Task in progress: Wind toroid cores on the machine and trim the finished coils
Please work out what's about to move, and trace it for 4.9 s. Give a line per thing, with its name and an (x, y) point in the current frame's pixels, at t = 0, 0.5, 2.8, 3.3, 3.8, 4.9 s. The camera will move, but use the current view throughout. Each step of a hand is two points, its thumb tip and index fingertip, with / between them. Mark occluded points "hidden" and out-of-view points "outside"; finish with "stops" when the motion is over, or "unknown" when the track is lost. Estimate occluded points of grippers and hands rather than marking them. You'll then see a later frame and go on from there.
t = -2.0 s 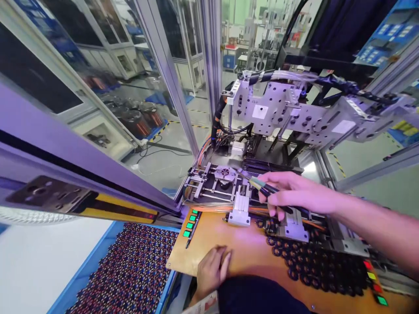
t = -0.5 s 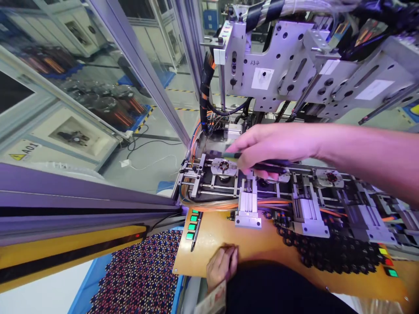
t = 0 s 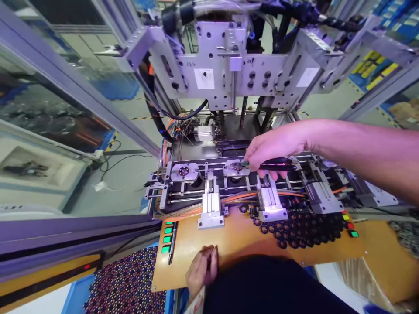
wire cutters: (267, 166) (269, 165) (410, 154) (405, 154) (377, 188) (249, 252)
right hand: (248, 179)/(258, 175) (248, 176)/(259, 174) (370, 168)/(375, 164) (368, 168)/(376, 164) (394, 207)/(356, 187) (280, 260)/(265, 254)

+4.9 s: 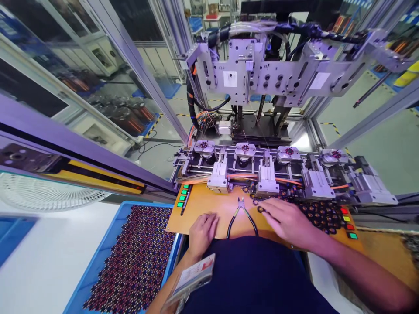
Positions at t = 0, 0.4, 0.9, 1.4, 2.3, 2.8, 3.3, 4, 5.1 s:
copper-wound coil: (204, 146) (204, 146) hidden hidden hidden (194, 164) (175, 223) (185, 231) (207, 208)
copper-wound coil: (245, 148) (245, 148) (244, 148) (242, 148) hidden hidden hidden (230, 216) (214, 205)
left hand: (219, 220)/(221, 215) (194, 175)/(192, 166) (206, 148)/(206, 140) (206, 153)/(206, 145) (209, 148)/(209, 140) (187, 166)/(198, 165) (164, 248)/(156, 251) (179, 245)/(152, 247) (227, 197)/(232, 190)
right hand: (263, 216)/(253, 211) (267, 166)/(260, 160) (243, 156)/(244, 153) (246, 155)/(245, 157) unknown

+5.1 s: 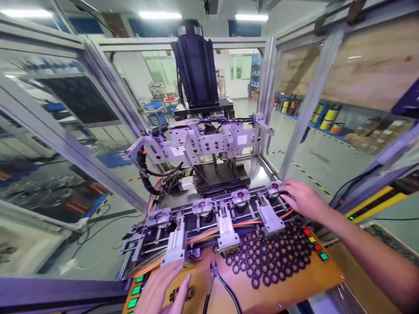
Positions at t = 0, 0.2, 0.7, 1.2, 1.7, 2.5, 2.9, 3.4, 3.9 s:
copper-wound coil: (240, 195) (240, 195) (244, 192) (244, 195) (238, 207) outside stops
copper-wound coil: (275, 186) (275, 186) (276, 188) (276, 188) (257, 286) (187, 298) stops
bare black ring core: hidden hidden hidden hidden hidden hidden (240, 268) outside (171, 265)
left hand: (184, 276)/(186, 265) (234, 207)/(235, 199) (244, 201)/(245, 195) (244, 203)/(245, 195) (241, 219)/(239, 215) outside/(186, 293) outside/(188, 297) outside outside/(160, 308)
right hand: (282, 194)/(280, 193) (282, 191)/(280, 186) (274, 191)/(274, 188) (275, 189)/(276, 189) (259, 297)/(257, 300) (232, 294)/(226, 293) (238, 273)/(235, 280) outside (168, 274)/(167, 277)

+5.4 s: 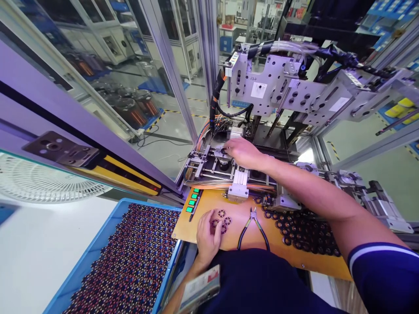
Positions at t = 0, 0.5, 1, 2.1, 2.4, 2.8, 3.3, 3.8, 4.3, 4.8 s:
bare black ring core: hidden hidden (312, 247) (279, 220) (272, 158) (267, 156) (268, 158) stops
bare black ring core: hidden hidden hidden hidden hidden hidden hidden hidden (305, 243) (281, 247)
left hand: (219, 221)/(214, 210) (212, 207)/(210, 195) (237, 164)/(232, 151) (250, 239)/(248, 224) (222, 222)/(215, 209) (220, 220)/(213, 208) (220, 220)/(213, 208) (220, 222)/(213, 211) (245, 228)/(245, 221) (285, 254)/(283, 238)
right hand: (231, 154)/(227, 157) (271, 183)/(256, 170) (310, 249)/(302, 238) (282, 219)/(275, 221) (274, 161)/(271, 164) (269, 160)/(265, 163) (276, 165)/(266, 166) (322, 210)/(312, 200) (309, 251)/(299, 249) (293, 256)/(289, 255)

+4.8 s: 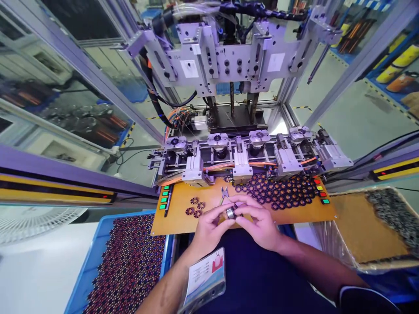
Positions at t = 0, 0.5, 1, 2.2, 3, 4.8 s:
bare black ring core: (230, 213) (249, 158) (258, 133) stops
bare black ring core: hidden hidden hidden hidden (245, 220) (299, 132)
left hand: (234, 217)/(236, 205) (196, 206)/(187, 197) (184, 206)/(176, 199) (236, 197)/(238, 191) (246, 226)/(240, 214) unknown
right hand: (236, 217)/(230, 217) (251, 162)/(247, 166) (261, 134)/(257, 137) (278, 147)/(263, 137) (249, 220)/(243, 215) (306, 132)/(297, 133)

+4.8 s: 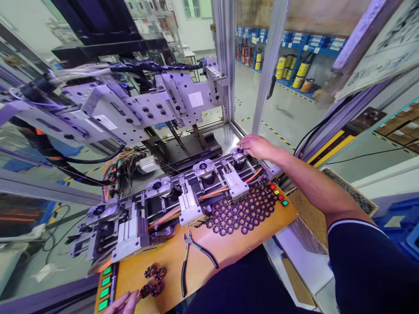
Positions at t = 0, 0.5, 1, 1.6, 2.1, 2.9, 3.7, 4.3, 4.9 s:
copper-wound coil: (145, 290) (145, 290) (145, 290) (137, 301) outside outside outside outside outside
right hand: (244, 150)/(238, 153) (250, 154)/(238, 155) (289, 195)/(287, 194) (280, 194)/(283, 205) unknown

